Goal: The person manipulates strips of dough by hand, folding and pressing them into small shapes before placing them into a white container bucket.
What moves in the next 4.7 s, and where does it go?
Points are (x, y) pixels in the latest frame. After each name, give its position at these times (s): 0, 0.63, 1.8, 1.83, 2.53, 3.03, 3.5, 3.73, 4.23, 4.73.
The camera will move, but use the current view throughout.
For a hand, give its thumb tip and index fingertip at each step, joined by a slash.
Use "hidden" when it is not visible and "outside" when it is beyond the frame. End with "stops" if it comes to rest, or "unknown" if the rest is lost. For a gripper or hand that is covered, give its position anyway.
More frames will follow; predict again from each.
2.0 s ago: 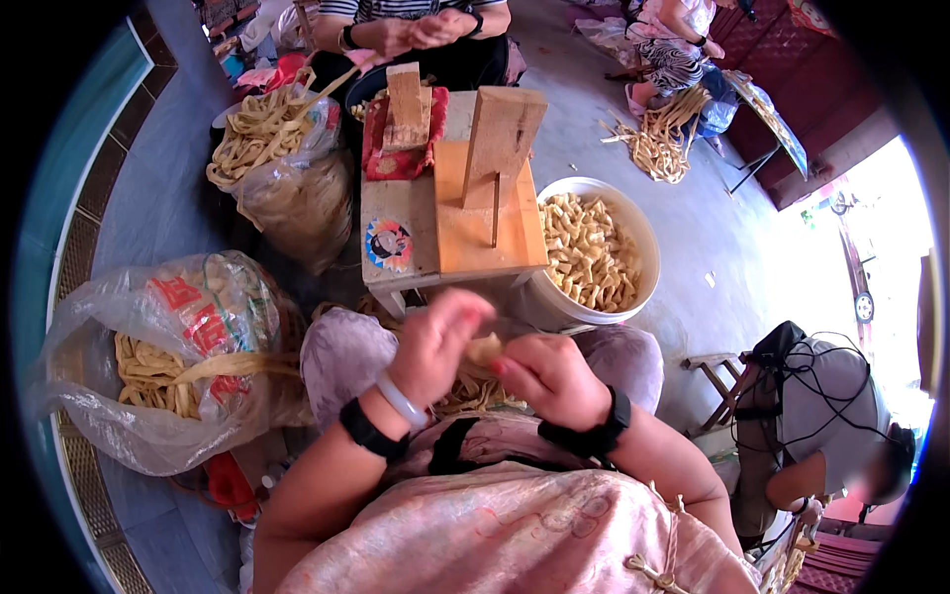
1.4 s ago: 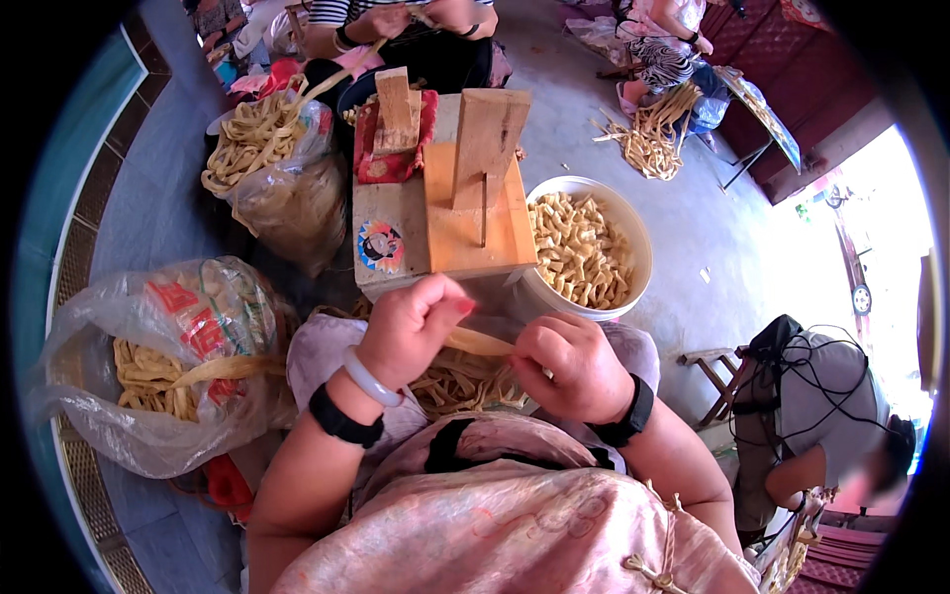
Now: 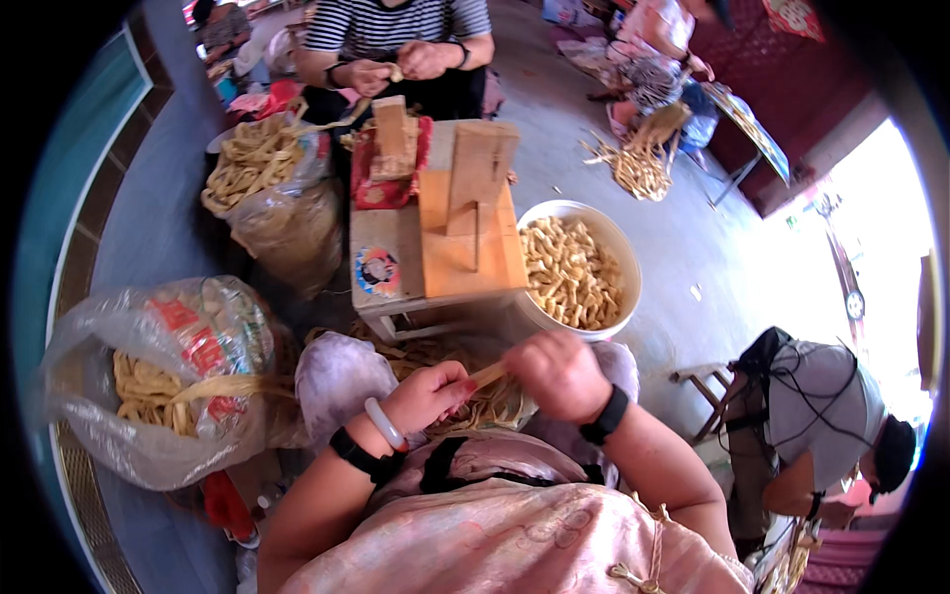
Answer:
long flat dough strip: (487, 374) (489, 346) (476, 366) (480, 365) (486, 369) (484, 366) (478, 328) (477, 277) (448, 299) (483, 389)
left hand: (472, 387)/(468, 392) (480, 362)/(499, 337) (487, 363)/(490, 357) (486, 361)/(491, 362) (475, 368)/(480, 363) (461, 334)/(470, 319) (453, 319)/(449, 325) (457, 275)/(449, 287) (466, 320)/(465, 313) (488, 412)/(482, 407)
right hand: (520, 374)/(517, 362) (506, 406)/(503, 396) (498, 362)/(488, 341) (497, 358)/(487, 341) (491, 364)/(496, 370) (517, 358)/(523, 351) (510, 329)/(510, 323) (509, 279)/(509, 272) (541, 295)/(530, 288) (510, 411)/(506, 390)

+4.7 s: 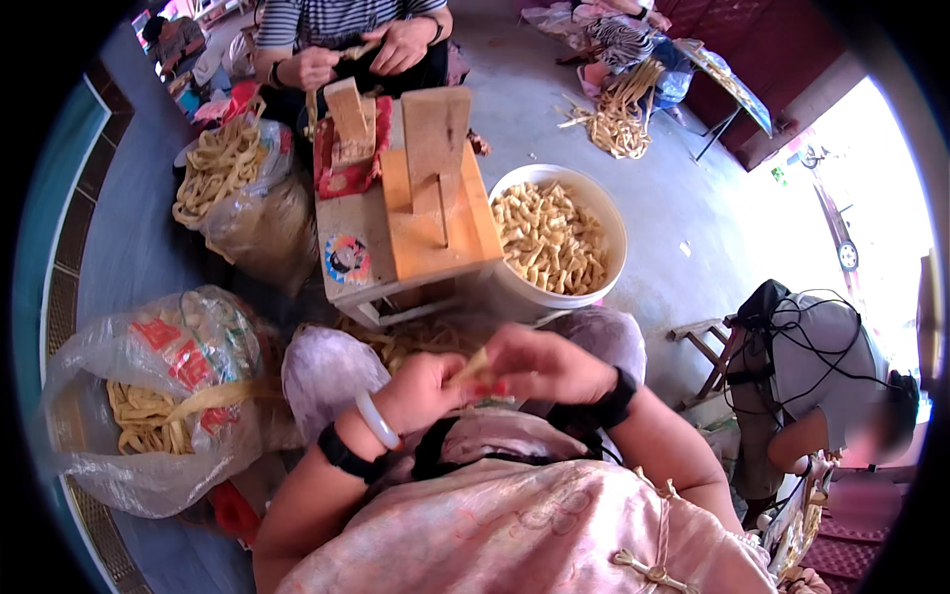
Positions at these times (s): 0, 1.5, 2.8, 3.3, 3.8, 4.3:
long flat dough strip: (471, 368) (445, 338) (477, 362) (458, 345) (459, 333) (455, 358)
left hand: (478, 391)/(473, 386) (418, 349)/(432, 353) (461, 363)/(472, 338) (450, 348)/(460, 335) (446, 339)/(456, 332) (438, 314)/(441, 305)
right hand: (499, 389)/(493, 368) (509, 344)/(475, 315) (475, 330)/(464, 325) (474, 340)/(470, 325) (461, 352)/(475, 345) (473, 366)/(472, 342)

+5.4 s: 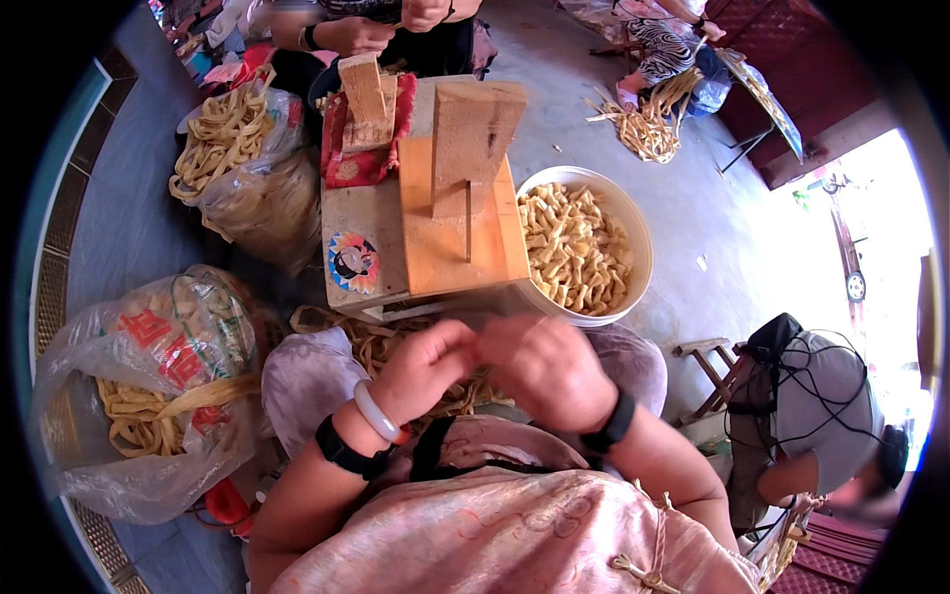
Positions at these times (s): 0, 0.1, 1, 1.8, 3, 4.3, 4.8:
long flat dough strip: (478, 371) (478, 395) (490, 384) (502, 407) (462, 381) (500, 343) (465, 362)
left hand: (475, 354)/(480, 352) (482, 379)/(492, 374) (458, 414)/(496, 383) (484, 412)/(492, 398) (444, 337)/(458, 332) (492, 349)/(482, 339) (425, 368)/(430, 374)
right hand: (508, 366)/(492, 346) (500, 387)/(490, 372) (495, 442)/(498, 433) (494, 379)/(487, 374) (482, 396)/(496, 398) (519, 349)/(510, 327) (521, 382)/(509, 370)

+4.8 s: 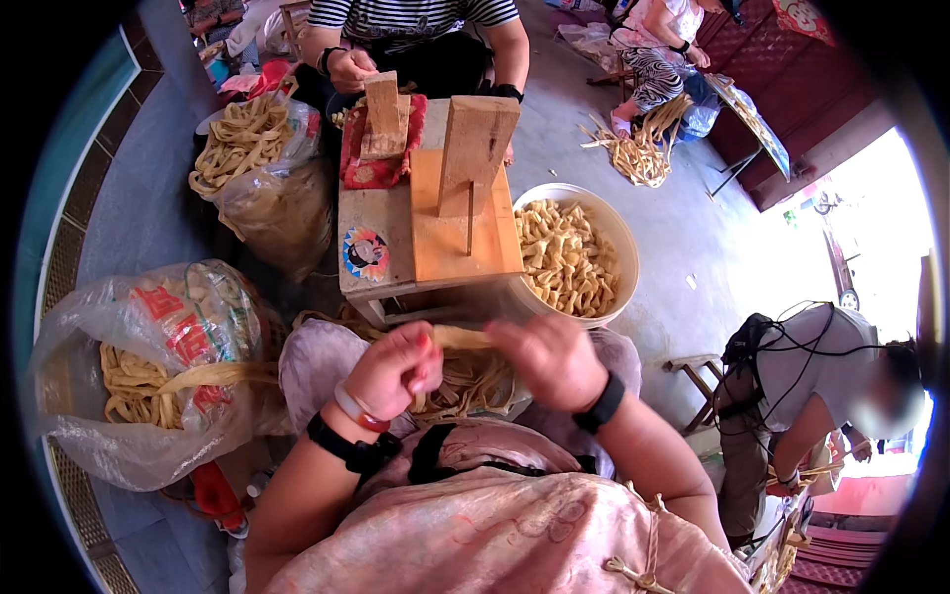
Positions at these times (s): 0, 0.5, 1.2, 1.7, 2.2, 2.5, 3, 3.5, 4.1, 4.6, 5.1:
long flat dough strip: (462, 339) (471, 339) (483, 340) (473, 351) (462, 365) (461, 361) (481, 264) (481, 361) (491, 347) (496, 371) (475, 354)
left hand: (424, 342)/(429, 349) (481, 392)/(495, 375) (475, 352)/(474, 335) (459, 356)/(467, 342) (434, 311)/(441, 308) (462, 315)/(469, 304) (458, 262)/(453, 271) (488, 351)/(492, 346) (455, 370)/(492, 349) (485, 377)/(495, 352) (469, 361)/(477, 340)
right hand: (512, 361)/(501, 347) (488, 378)/(490, 375) (495, 338)/(489, 320) (480, 365)/(482, 360) (497, 369)/(504, 362) (484, 375)/(490, 368) (515, 266)/(515, 260) (503, 356)/(488, 334) (498, 385)/(496, 377) (500, 336)/(493, 337) (492, 349)/(492, 336)

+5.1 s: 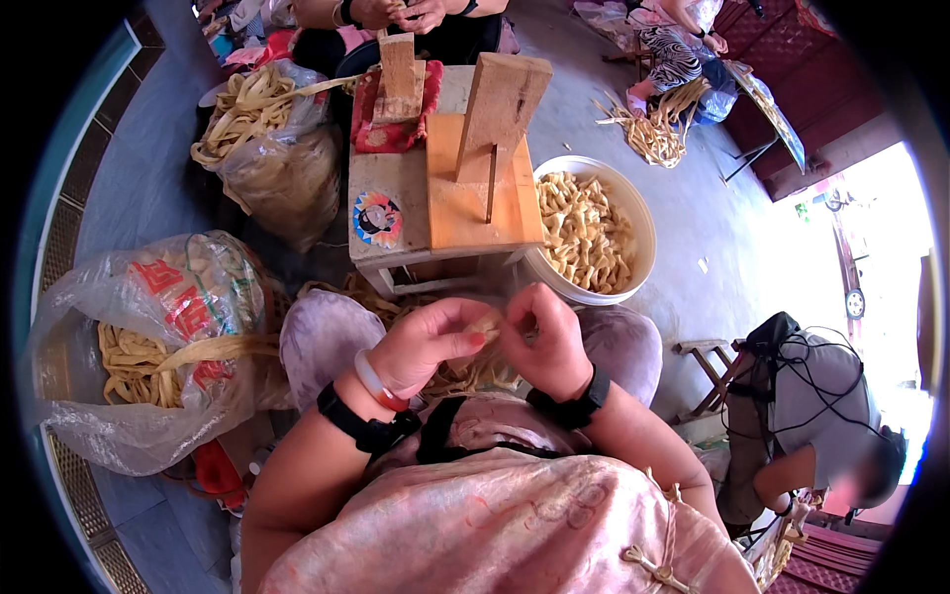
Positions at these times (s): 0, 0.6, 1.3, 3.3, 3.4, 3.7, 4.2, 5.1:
long flat dough strip: (488, 327) (491, 312) (477, 309) (498, 349) (494, 349) (489, 326) (468, 355) (488, 258)
left hand: (482, 335)/(490, 312) (470, 322)/(484, 315) (459, 272)/(454, 273) (480, 331)/(489, 311) (479, 328)/(485, 308) (486, 346)/(485, 330) (453, 290)/(464, 296) (461, 252)/(462, 270)
right hand: (506, 322)/(507, 308) (493, 328)/(498, 339) (519, 323)/(523, 316) (502, 332)/(499, 306) (499, 331)/(498, 304) (508, 332)/(518, 320) (496, 382)/(511, 379) (531, 262)/(529, 255)

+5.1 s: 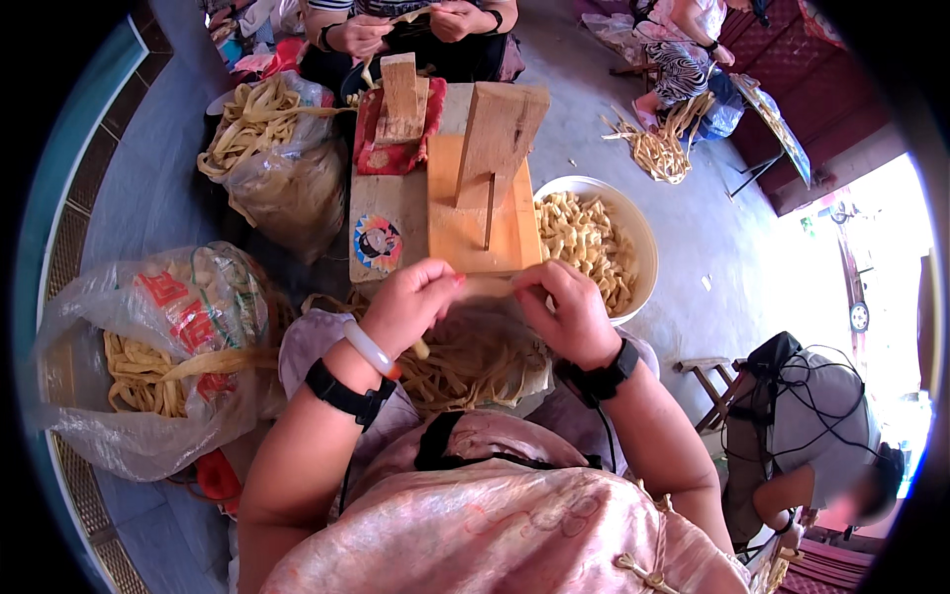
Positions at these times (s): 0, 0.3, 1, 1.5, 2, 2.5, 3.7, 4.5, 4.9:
long flat dough strip: (485, 287) (466, 234) (471, 356) (470, 345) (485, 403) (486, 387) (467, 351) (491, 256) (442, 285)
left hand: (459, 280)/(459, 297) (449, 230)/(439, 241) (442, 346)/(447, 356) (439, 342)/(445, 349) (484, 390)/(492, 378) (484, 357)/(490, 335) (429, 306)/(438, 305) (469, 245)/(456, 255) (437, 264)/(450, 273)
right hand: (528, 292)/(526, 285) (531, 237)/(529, 234) (520, 362)/(502, 345) (536, 339)/(529, 321) (499, 379)/(495, 372) (507, 361)/(498, 339) (508, 359)/(514, 355) (524, 263)/(524, 258) (566, 264)/(558, 256)

